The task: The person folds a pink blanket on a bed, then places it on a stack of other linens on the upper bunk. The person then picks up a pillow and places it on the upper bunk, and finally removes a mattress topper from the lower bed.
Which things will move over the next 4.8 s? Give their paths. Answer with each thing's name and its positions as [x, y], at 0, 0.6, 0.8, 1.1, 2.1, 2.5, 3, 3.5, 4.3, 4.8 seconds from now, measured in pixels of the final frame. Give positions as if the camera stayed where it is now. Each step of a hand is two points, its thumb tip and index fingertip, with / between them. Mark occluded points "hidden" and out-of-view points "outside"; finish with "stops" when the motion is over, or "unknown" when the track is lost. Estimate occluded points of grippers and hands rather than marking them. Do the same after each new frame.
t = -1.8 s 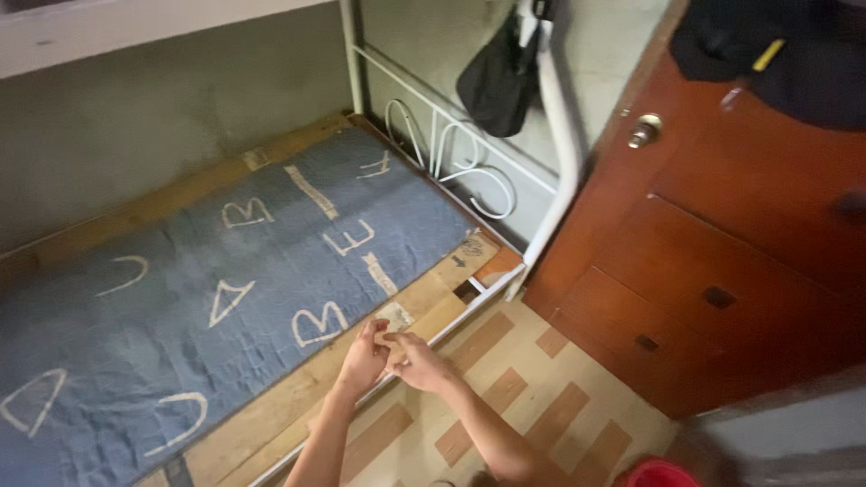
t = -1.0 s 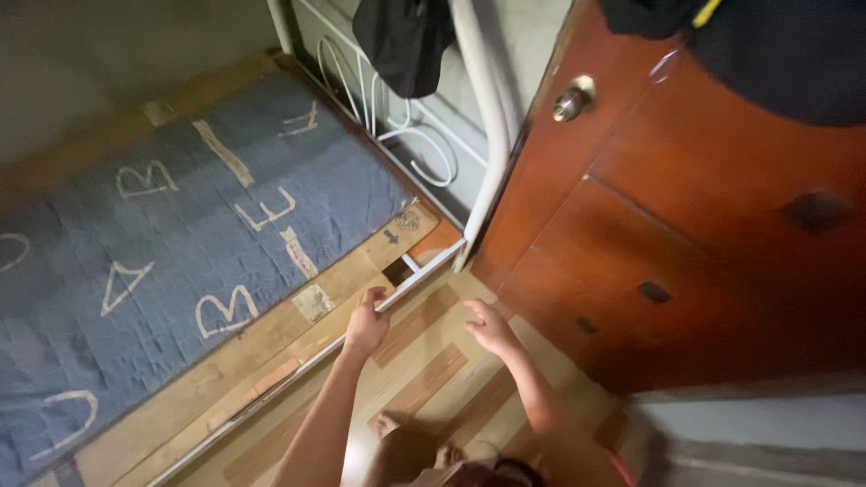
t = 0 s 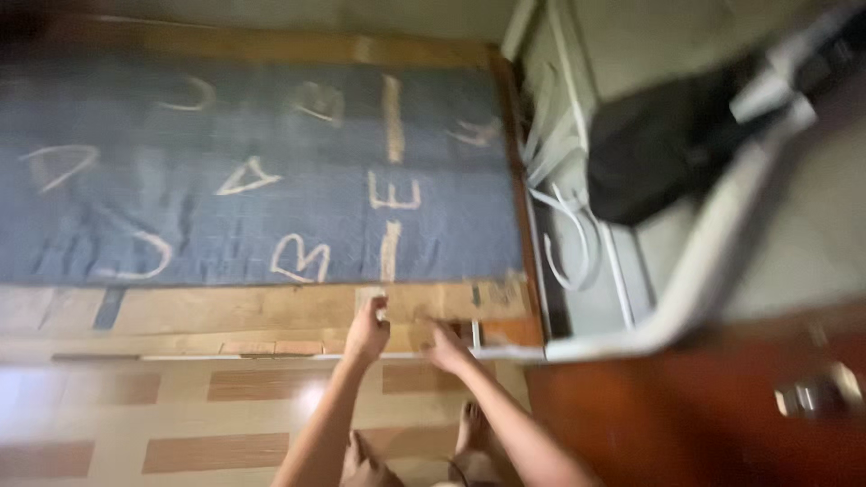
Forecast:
blue lettered mattress topper with woven tan backing: [230, 169] [230, 169] [230, 169] [230, 169] [230, 169] [230, 169] [290, 204] [225, 195] [209, 237] [232, 282]
left hand: [382, 319]/[384, 296] [296, 344]/[283, 322] [249, 354]/[237, 331] [219, 337]/[214, 316] [439, 287]/[433, 275] [451, 284]/[446, 272] [448, 291]/[444, 277] [422, 273]/[419, 258] [411, 308]/[410, 305] [412, 342]/[410, 339]
right hand: [425, 342]/[420, 314] [381, 318]/[369, 296] [348, 314]/[336, 295] [343, 309]/[338, 290] [490, 271]/[510, 256] [505, 247]/[513, 250] [521, 229]/[523, 231] [459, 242]/[460, 240] [390, 334]/[394, 328] [471, 341]/[450, 300]

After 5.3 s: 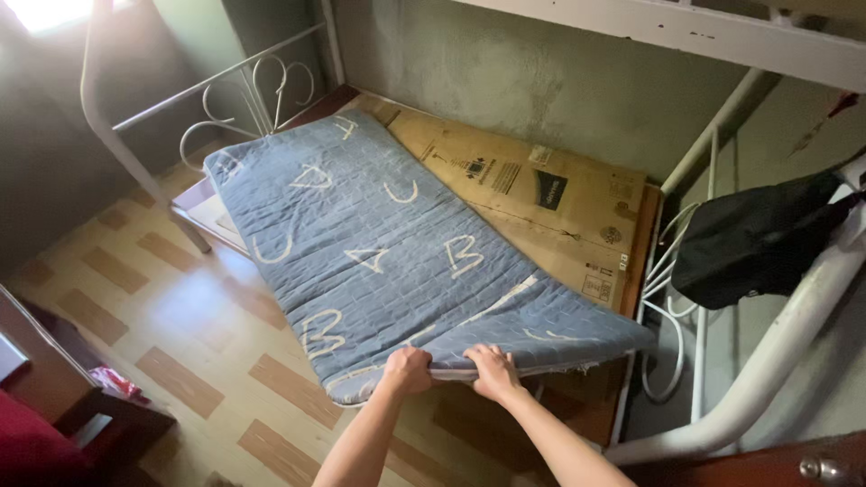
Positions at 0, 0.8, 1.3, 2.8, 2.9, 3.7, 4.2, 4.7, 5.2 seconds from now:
blue lettered mattress topper with woven tan backing: [359, 250] [319, 255] [319, 235] [316, 214] [319, 210] [284, 166] [265, 147] stops
left hand: [432, 377]/[426, 369] [393, 350]/[386, 342] [377, 336]/[371, 330] [338, 274]/[348, 279] [342, 274]/[359, 274] [284, 121]/[303, 112] [215, 101]/[222, 83] [246, 164]/[257, 148] [244, 202]/[251, 185]
right hand: [484, 379]/[466, 357] [456, 380]/[468, 358] [428, 348]/[461, 322] [372, 269]/[377, 286] [374, 267]/[378, 283] [329, 122]/[329, 125] [244, 115]/[246, 98] [295, 185]/[303, 179] [324, 219]/[331, 215]

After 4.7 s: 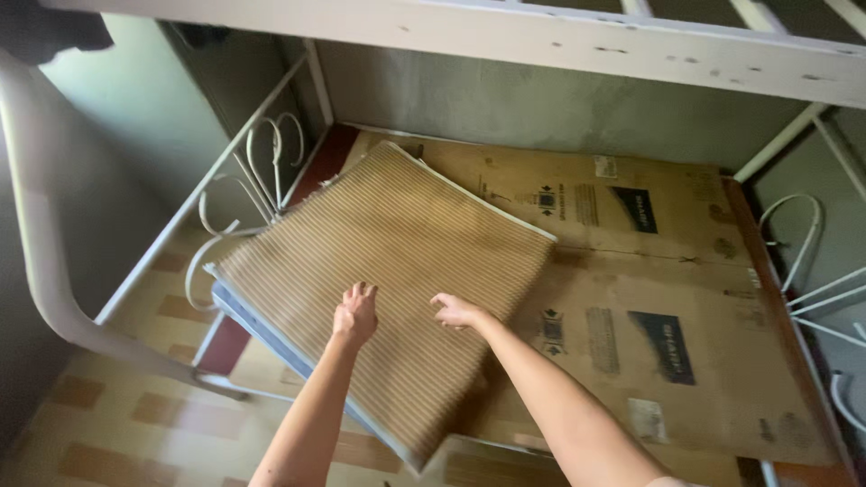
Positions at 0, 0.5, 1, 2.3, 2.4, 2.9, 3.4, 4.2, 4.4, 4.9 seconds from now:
blue lettered mattress topper with woven tan backing: [386, 277] [386, 277] [386, 277] [386, 277] [386, 277] [440, 277] [429, 265] [547, 387] [564, 397] [554, 322]
left hand: [370, 316]/[373, 287] [395, 376]/[390, 345] [422, 430]/[411, 403] [500, 343]/[500, 350] [499, 344]/[509, 355] [485, 350]/[496, 370] [461, 344]/[467, 356] [472, 360]/[476, 356] [475, 368]/[481, 371] [460, 316]/[467, 320]
right hand: [436, 320]/[430, 302] [490, 352]/[483, 338] [484, 403]/[477, 385] [521, 327]/[527, 320] [520, 320]/[526, 320] [523, 293]/[515, 301] [514, 279]/[511, 281] [620, 386]/[616, 384] [619, 401]/[608, 397] [591, 323]/[587, 322]

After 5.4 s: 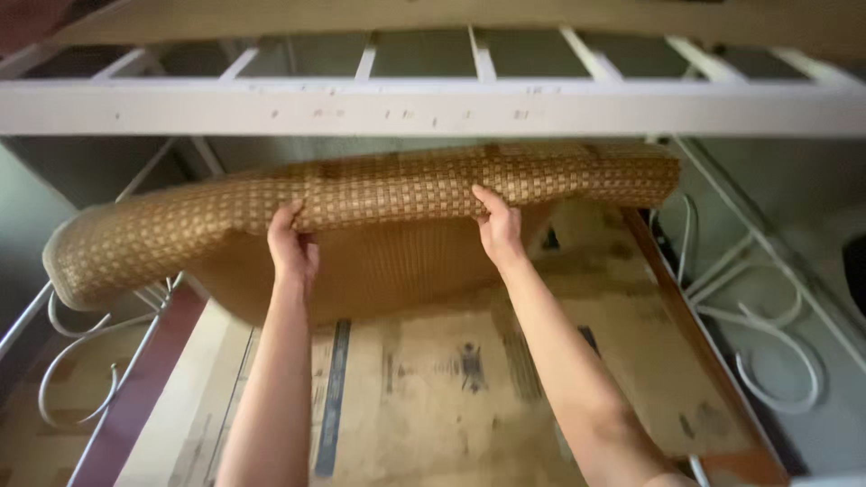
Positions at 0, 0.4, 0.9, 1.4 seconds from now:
blue lettered mattress topper with woven tan backing: [386, 230] [401, 349] [396, 388] [392, 388]
left hand: [296, 218]/[306, 209] [359, 413]/[368, 418] [362, 426]/[374, 425] [358, 431]/[366, 438]
right hand: [485, 199]/[478, 191] [488, 414]/[490, 411] [493, 426]/[494, 423] [492, 434]/[496, 435]

